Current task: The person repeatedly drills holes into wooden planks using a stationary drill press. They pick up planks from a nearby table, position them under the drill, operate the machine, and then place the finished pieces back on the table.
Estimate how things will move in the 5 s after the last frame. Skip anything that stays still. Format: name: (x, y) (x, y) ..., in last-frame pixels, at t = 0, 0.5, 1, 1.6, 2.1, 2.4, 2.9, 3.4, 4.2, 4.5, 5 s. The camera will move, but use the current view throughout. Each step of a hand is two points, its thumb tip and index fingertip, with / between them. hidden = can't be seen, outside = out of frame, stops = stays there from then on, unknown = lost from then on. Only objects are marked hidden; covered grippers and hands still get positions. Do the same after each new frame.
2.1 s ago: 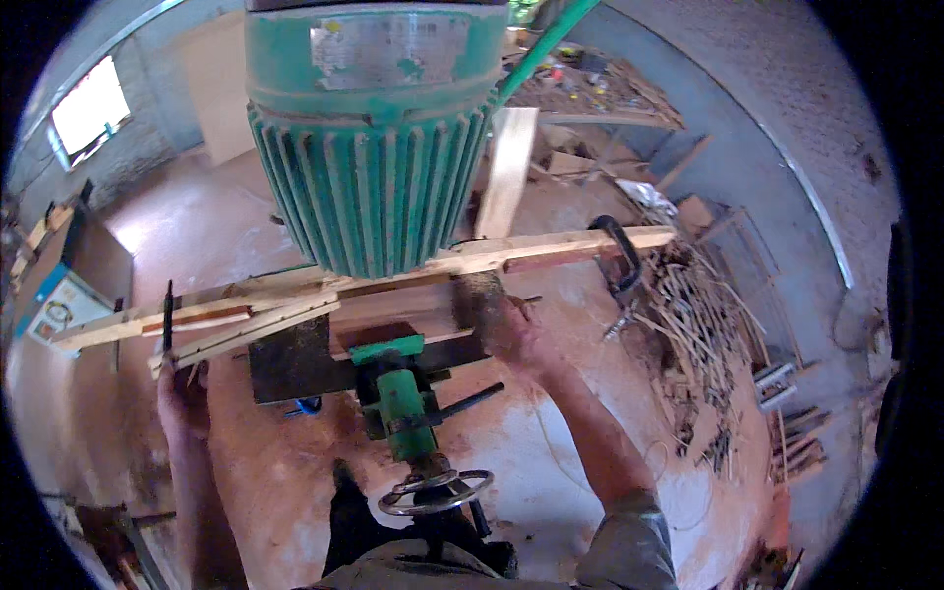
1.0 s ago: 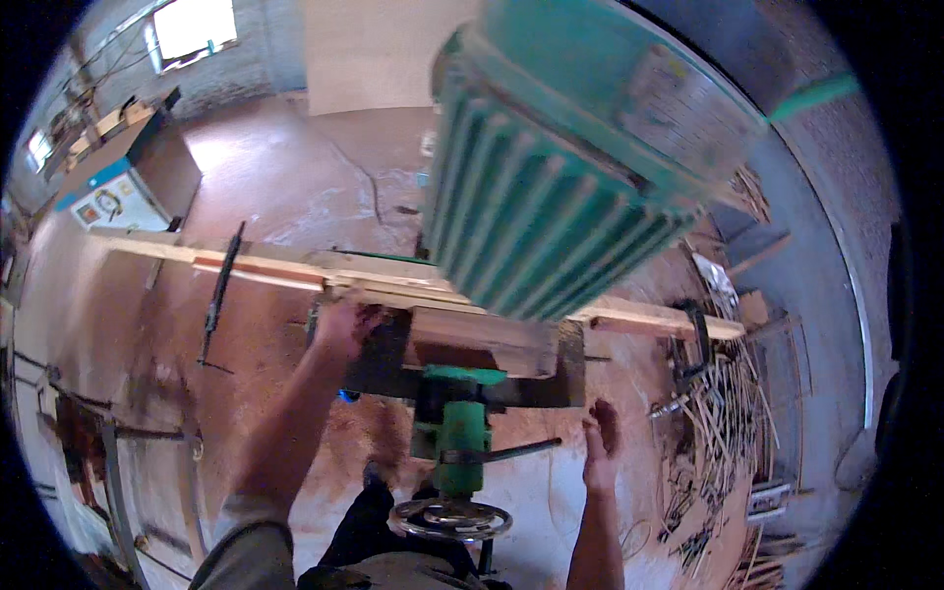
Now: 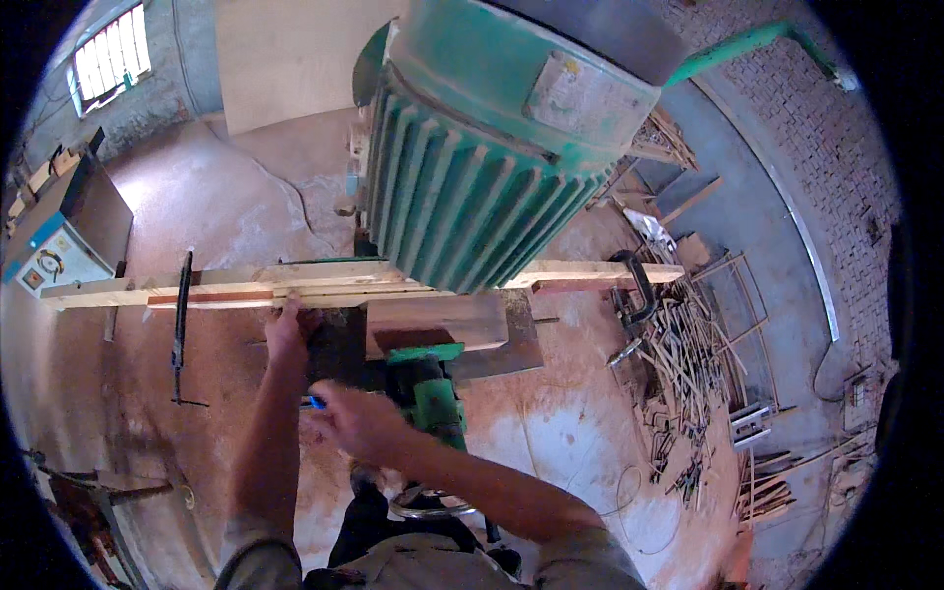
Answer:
pale grooved wooden slat: (386, 292) (388, 293) (381, 295) (375, 293) (375, 289) (374, 288) (386, 293) (427, 296) (444, 294) (451, 293) (450, 287)
long green feed lever with white grip: (752, 40) hidden hidden (711, 327) (646, 357) (750, 213) (626, 91) stops
black clamp lever: (354, 412) (371, 427) (371, 427) (371, 427) (371, 427) (371, 427) (352, 423) (488, 418) (488, 418) (444, 396) (369, 429)
left hand: (297, 298)/(299, 297) (296, 295)/(298, 294) (291, 296)/(295, 297) (287, 296)/(289, 299) (286, 294)/(290, 299) (275, 297)/(274, 296) (277, 300)/(271, 301) (336, 296)/(332, 295) (368, 295)/(364, 288) (352, 305)/(353, 299) (299, 355)/(299, 348)

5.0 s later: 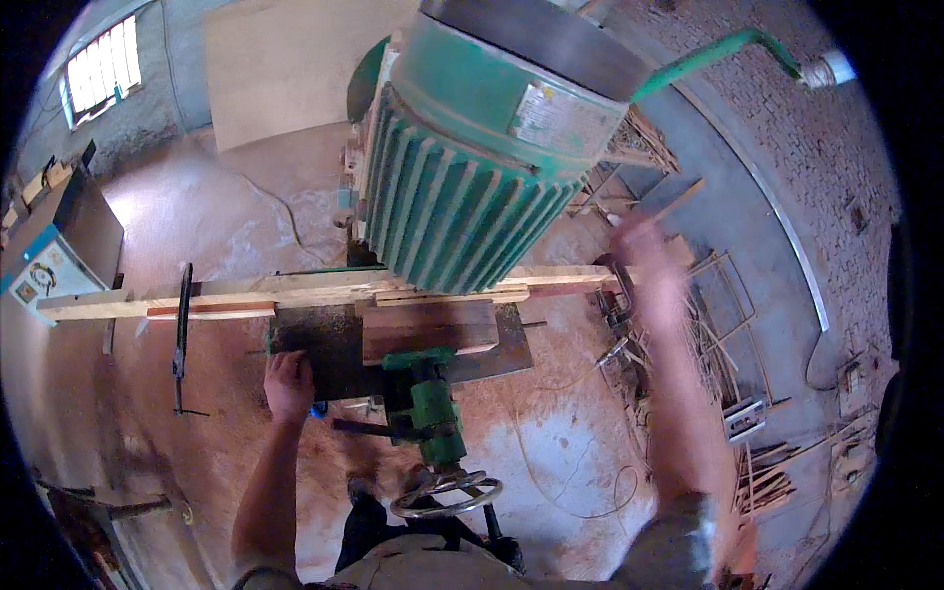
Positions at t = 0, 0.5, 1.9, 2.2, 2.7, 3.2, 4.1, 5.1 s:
pale grooved wooden slat: (440, 296) (440, 296) (440, 296) (440, 296) (442, 297) (454, 291) (260, 536) hidden
long green feed lever with white grip: (730, 44) (753, 113) (670, 360) (749, 141) (617, 126) stops
black clamp lever: (372, 429) (372, 429) (372, 429) (366, 427) (516, 402) (497, 412) stops
left hand: (302, 361)/(302, 354) (307, 361)/(306, 356) (295, 360)/(291, 350) (296, 399)/(311, 388) (519, 424)/(514, 378) (421, 460)/(409, 424) outside/(223, 585) unknown

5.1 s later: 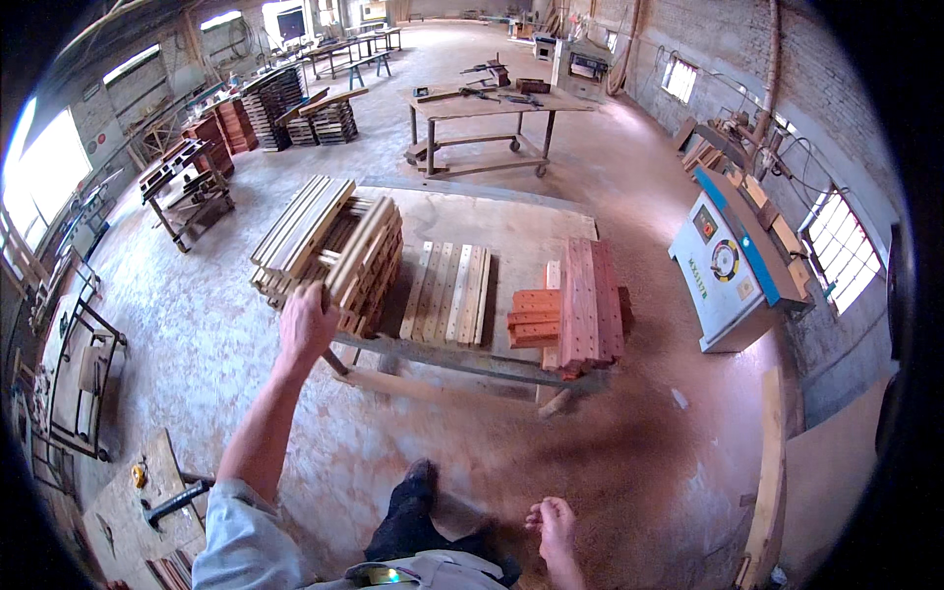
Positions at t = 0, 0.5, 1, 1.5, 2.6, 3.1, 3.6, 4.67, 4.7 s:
pale grooved wooden slat: (358, 248) (332, 227) (333, 234) (333, 234) hidden hidden hidden hidden hidden
pale grooved wooden slat: (482, 295) (482, 295) (491, 294) (485, 294) (586, 556) outside hidden hidden hidden
left hand: (332, 304)/(324, 294) (315, 258)/(310, 247) (384, 380)/(389, 367) (405, 372)/(411, 363) (586, 484)/(594, 486) outside outside stops
right hand: (546, 502)/(543, 503) (473, 395)/(484, 389) (483, 349)/(497, 353) (487, 356)/(495, 357) outside unknown

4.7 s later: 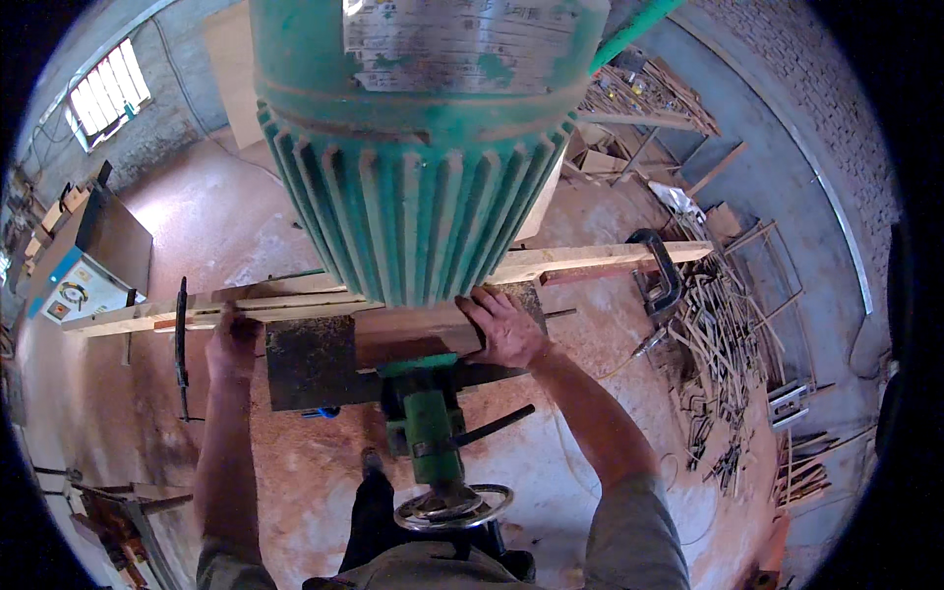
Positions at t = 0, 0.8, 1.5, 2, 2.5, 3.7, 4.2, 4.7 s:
pale grooved wooden slat: (354, 302) (365, 301) (375, 303) (385, 296) (372, 302) (364, 300) (356, 302) (369, 302)
long green feed lever with white grip: (643, 21) (643, 21) (643, 21) hidden hidden (659, 360) (776, 46) (664, 1)
black clamp lever: (497, 425) (484, 430) (325, 439) (320, 457) (320, 457) (320, 457) (320, 457) (470, 432)
left hand: (228, 306)/(236, 303) (314, 305)/(321, 306) (305, 309)/(313, 309) (280, 311)/(288, 313) (277, 315)/(285, 318) (271, 313)/(279, 318) (261, 317)/(263, 314) (267, 319)/(267, 318)
right hand: (474, 356)/(463, 298) (556, 379)/(532, 385) (307, 439)/(319, 427) unknown

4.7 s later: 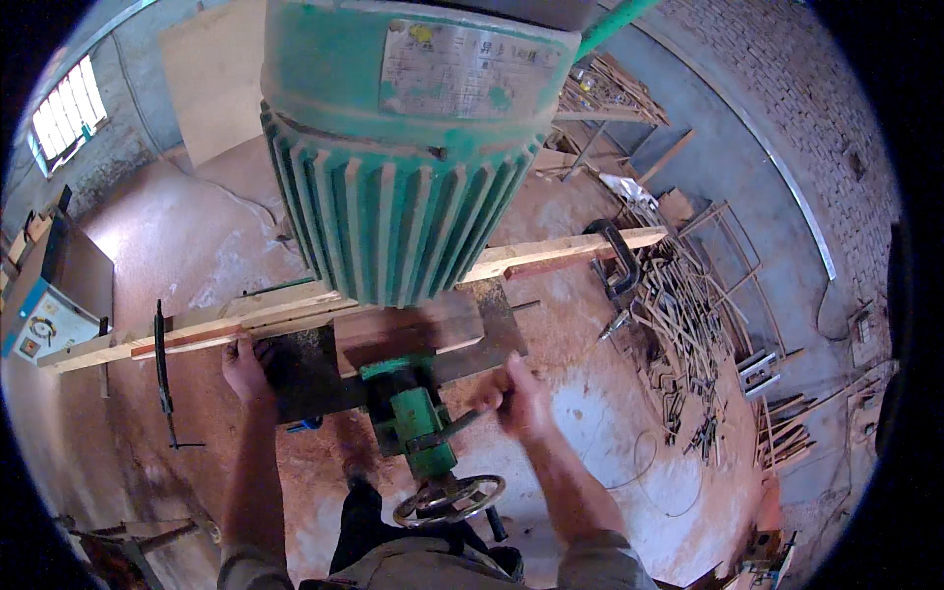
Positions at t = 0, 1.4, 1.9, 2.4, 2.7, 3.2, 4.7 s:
pale grooved wooden slat: (351, 308) (439, 295) (439, 295) (439, 295) (439, 295) (439, 295) (432, 282)
long green feed lever with white grip: (627, 13) (627, 13) (702, 71) (772, 155) (741, 248) (666, 319) (547, 38)
black clamp lever: (466, 420) (335, 441) (356, 450) (356, 450) (356, 450) (356, 450) (493, 411)
left hand: (248, 333)/(247, 333) (307, 344)/(305, 338) (300, 381)/(299, 374) (304, 380)/(304, 371) (300, 382)/(300, 372) (302, 383)/(302, 373) (486, 458)/(469, 408)
right hand: (483, 372)/(470, 392) (299, 452)/(312, 444) unknown

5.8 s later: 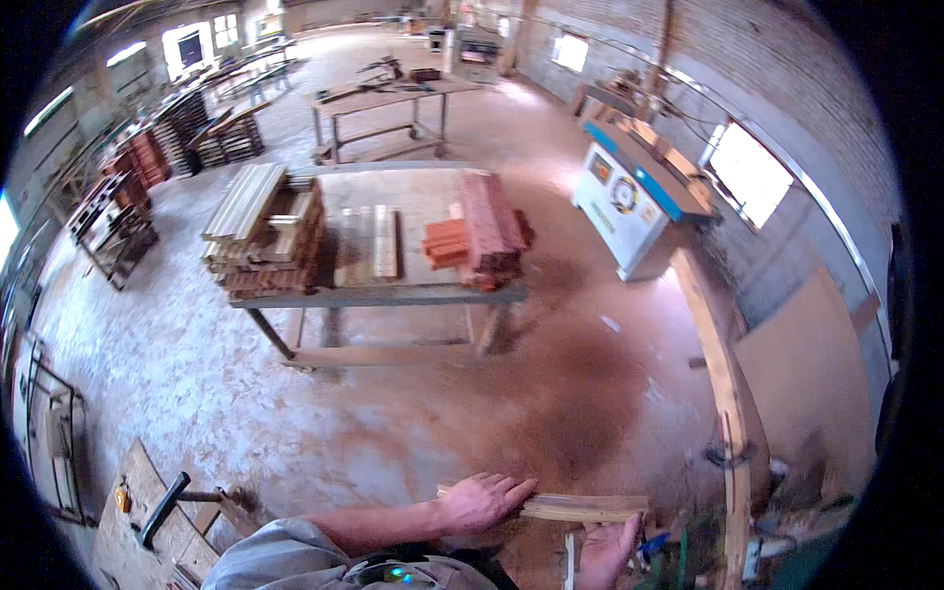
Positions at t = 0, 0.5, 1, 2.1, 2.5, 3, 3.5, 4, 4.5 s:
pale grooved wooden slat: (549, 507) (377, 261) (277, 182) (267, 192) (264, 195) stops
pale grooved wooden slat: (389, 242) (389, 242) (389, 242) (389, 242) (389, 242) (389, 234) (406, 257) (400, 260) (406, 337)
left hand: (517, 514)/(532, 481) (357, 309)/(345, 299) (272, 204)/(265, 204) (223, 199)/(223, 203) (214, 204)/(219, 206) (187, 219)/(191, 224) (180, 319)/(180, 323) (240, 359)/(243, 364) (402, 308)/(418, 313)
right hand: (639, 512)/(633, 498) (544, 405)/(541, 408) (475, 339)/(472, 343) (274, 198)/(284, 205) (270, 203)/(278, 207) (359, 231)/(375, 230) (403, 273)/(417, 274) (397, 272)/(394, 278) (423, 399)/(406, 389)

